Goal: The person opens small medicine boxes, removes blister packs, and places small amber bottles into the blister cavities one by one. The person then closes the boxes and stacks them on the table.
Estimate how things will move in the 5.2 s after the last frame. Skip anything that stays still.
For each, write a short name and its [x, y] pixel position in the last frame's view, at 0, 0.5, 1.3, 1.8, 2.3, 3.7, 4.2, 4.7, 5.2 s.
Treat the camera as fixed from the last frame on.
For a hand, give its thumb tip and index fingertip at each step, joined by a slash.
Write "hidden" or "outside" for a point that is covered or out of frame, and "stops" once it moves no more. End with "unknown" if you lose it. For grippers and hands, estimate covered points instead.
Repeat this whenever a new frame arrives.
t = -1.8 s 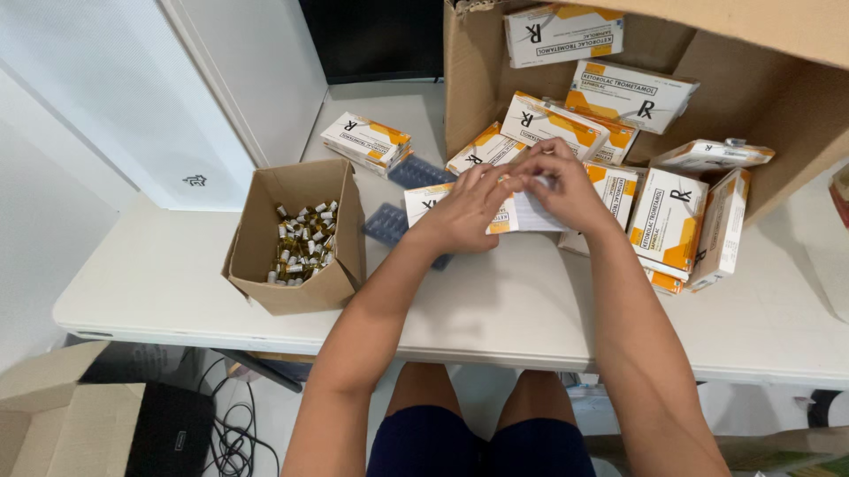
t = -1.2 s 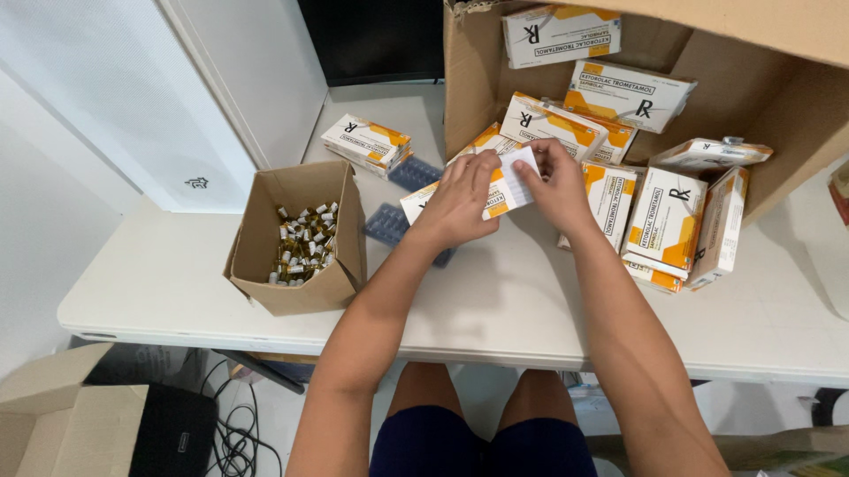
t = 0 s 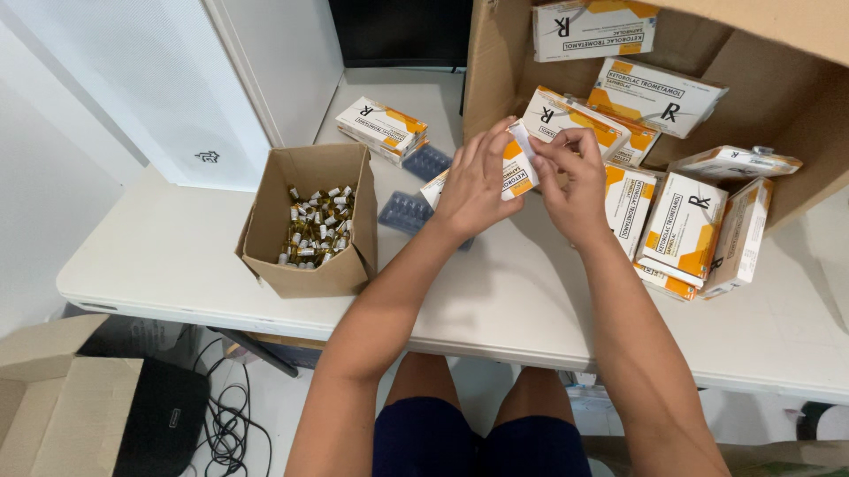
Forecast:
white and orange medicine box: [480, 172] [485, 170] [482, 178] [480, 175] [468, 159] [476, 150] [472, 159] [479, 171] [498, 180]
folded white paper leaflet: [525, 148] [529, 141] [538, 158] [536, 150] [533, 161] [524, 240] stops
left hand: [520, 198]/[509, 132] [519, 202]/[534, 140] [506, 211]/[533, 161] [506, 207]/[526, 160] [492, 195]/[508, 125] [494, 189]/[502, 138] [493, 195]/[523, 148] [518, 196]/[543, 167] [545, 203]/[581, 177]
right hand: [535, 160]/[531, 141] [542, 153]/[544, 142] [546, 165]/[547, 147] [537, 171]/[534, 167] [544, 162]/[551, 164] [519, 194]/[536, 166] [535, 173]/[536, 162] [524, 203]/[512, 165] [528, 193]/[527, 156]

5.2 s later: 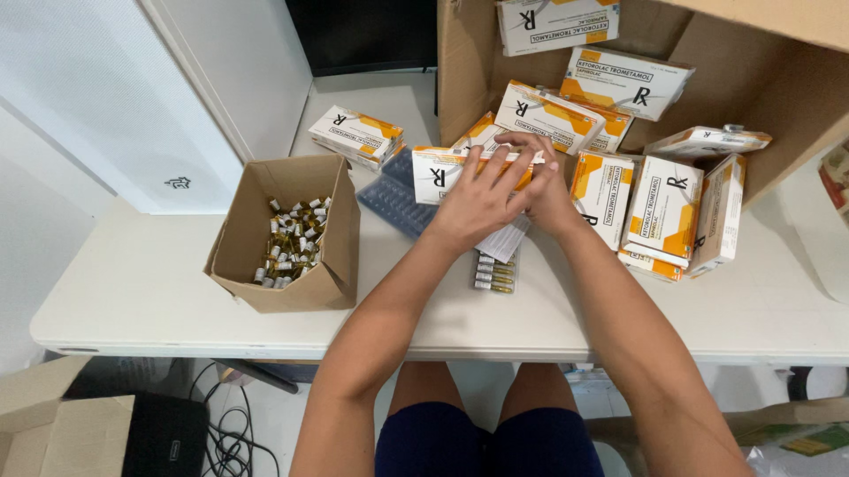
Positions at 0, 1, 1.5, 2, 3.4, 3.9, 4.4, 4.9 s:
white and orange medicine box: [471, 176] [413, 157] [415, 156] [419, 169] [433, 190] [436, 195] [443, 185] [482, 168]
folded white paper leaflet: [504, 240] [504, 240] [495, 246] [514, 198] [524, 168] [514, 172] [502, 153] [500, 136]
blister tray filled with amber ampoules: [496, 269] [496, 269] [496, 269] [500, 234] [494, 182] hidden hidden hidden
left hand: [519, 195]/[552, 166] [451, 173]/[446, 99] [454, 179]/[448, 102] [454, 197]/[452, 126] [471, 217]/[479, 149] [472, 221]/[479, 153] [480, 212]/[471, 134] [512, 195]/[473, 114]
right hand: [503, 187]/[497, 149] [515, 210]/[520, 188] [497, 255]/[496, 213] [508, 203]/[503, 170] [520, 168]/[534, 150] [497, 190]/[516, 143] [502, 166]/[507, 136] [517, 156]/[503, 145]

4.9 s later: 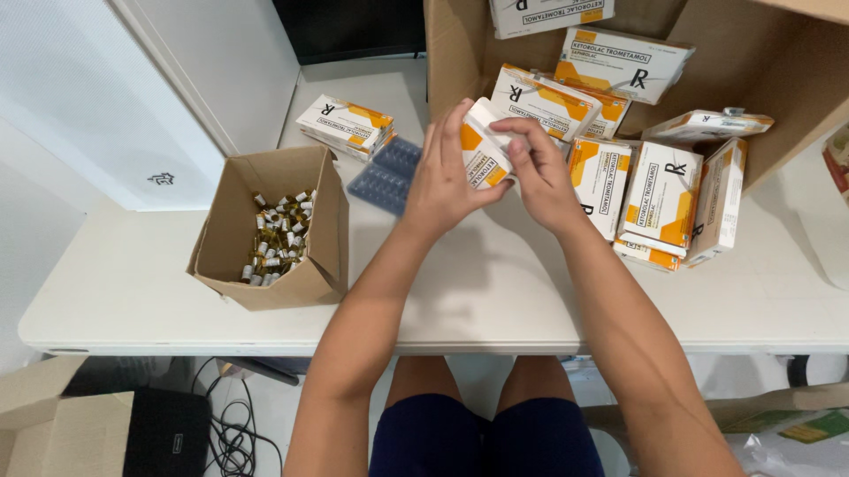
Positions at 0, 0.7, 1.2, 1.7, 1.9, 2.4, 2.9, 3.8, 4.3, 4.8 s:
white and orange medicine box: [475, 156] [505, 175] [503, 182] [503, 186] [503, 185] [505, 182] [504, 182] [495, 181] [490, 166] [442, 127]
left hand: [507, 184]/[464, 100] [530, 193]/[496, 142] [531, 191]/[495, 131] [532, 195]/[492, 136] [531, 195]/[496, 138] [535, 187]/[522, 153] [531, 186]/[520, 156] [526, 185]/[489, 134] [519, 195]/[470, 121] [477, 156]/[461, 74]
right hand: [511, 143]/[497, 131] [530, 147]/[497, 134] [520, 156]/[499, 134] [519, 164]/[505, 143] [517, 159]/[505, 142] [523, 145]/[516, 137] [529, 146]/[502, 149] [511, 152]/[509, 148] [494, 159]/[505, 144] [562, 124]/[548, 105]

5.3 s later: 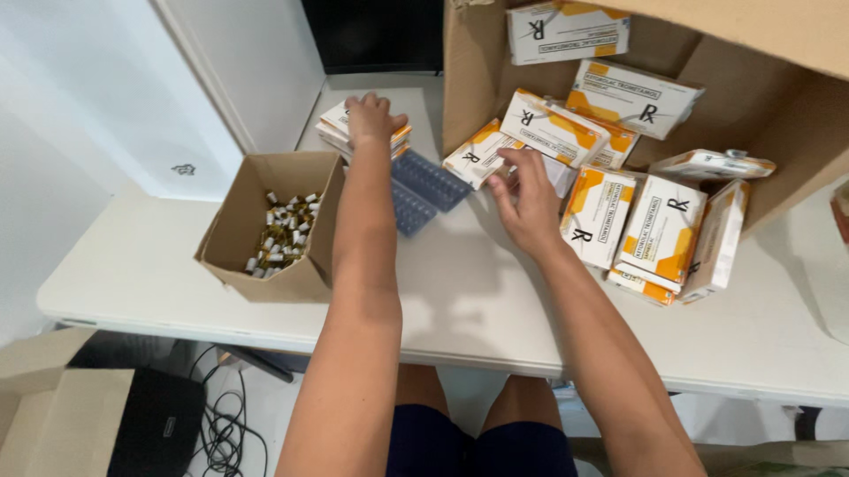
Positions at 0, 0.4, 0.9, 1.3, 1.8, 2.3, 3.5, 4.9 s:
stack of bluish blister trays: [431, 179] [431, 179] [431, 179] [431, 179] [431, 179] [431, 179] [423, 181] [440, 210]
clear plastic blister tray: hidden hidden hidden hidden hidden hidden [424, 178] [442, 114]
left hand: [369, 146]/[399, 118] [398, 140]/[405, 97] [317, 211]/[311, 211] [344, 218]/[333, 223] [354, 230]/[340, 222] [353, 225]/[334, 222] [433, 236]/[402, 204] [415, 172]/[397, 154]
right hand: [491, 179]/[501, 154] [482, 191]/[490, 165] [440, 177]/[442, 173] [274, 230]/[261, 208] [291, 225]/[290, 228] [295, 222]/[291, 226] [455, 199]/[453, 192] [488, 130]/[485, 131]

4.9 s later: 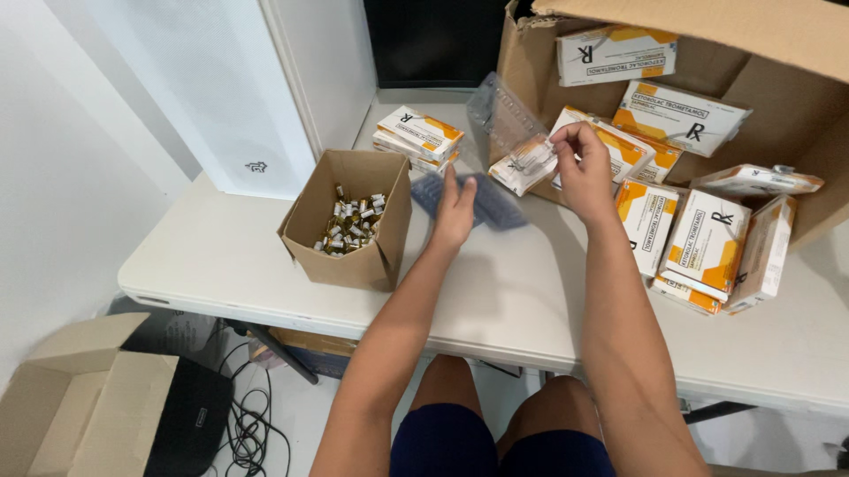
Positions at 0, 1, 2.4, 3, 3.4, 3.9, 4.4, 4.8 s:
clear plastic blister tray: [511, 122] [513, 181] [489, 156] [487, 191] [487, 199] [515, 191] [508, 187] [503, 194]
small amber ampoule with white label: hidden hidden hidden [465, 171] [472, 183] [473, 191] hidden hidden
left hand: [472, 177]/[453, 160] [455, 161]/[497, 172] [489, 181]/[468, 165] [474, 183]/[471, 172] [458, 171]/[482, 175] [481, 190]/[486, 172] [459, 173]/[475, 176] [460, 167]/[470, 184]
right hand: [554, 138]/[550, 139] [526, 162]/[523, 137] [353, 207]/[343, 210] [476, 162]/[472, 156] [485, 177]/[479, 174] [476, 175]/[471, 168] [366, 205]/[363, 199] [361, 192]/[362, 191]

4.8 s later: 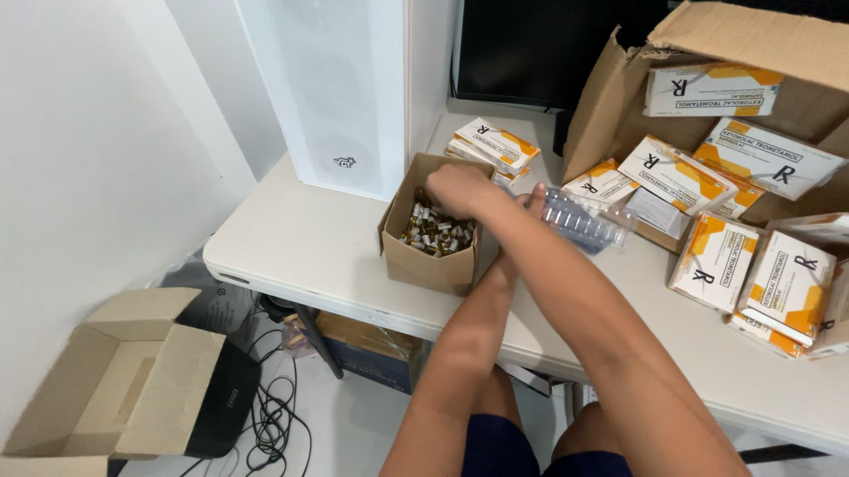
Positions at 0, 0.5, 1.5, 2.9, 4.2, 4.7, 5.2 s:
clear plastic blister tray: [581, 219] [546, 198] [551, 175] [544, 191] [559, 214] [561, 209] [558, 207]
small amber ampoule with white label: hidden [571, 187] hidden hidden [544, 203] [534, 200] [530, 200]
small amber ampoule with white label: hidden hidden hidden hidden [562, 206] [541, 200] [537, 199]
left hand: [541, 187]/[546, 205] [533, 185]/[545, 200] [516, 185]/[519, 178] [521, 194]/[515, 188] [556, 218]/[555, 196] [546, 209]/[539, 190] [544, 209]/[536, 191]
right hand: [446, 201]/[445, 200] [569, 187]/[580, 183] [538, 208]/[538, 200] [453, 228]/[445, 229] [573, 212]/[573, 203] [449, 236]/[441, 220] [430, 224]/[428, 224]

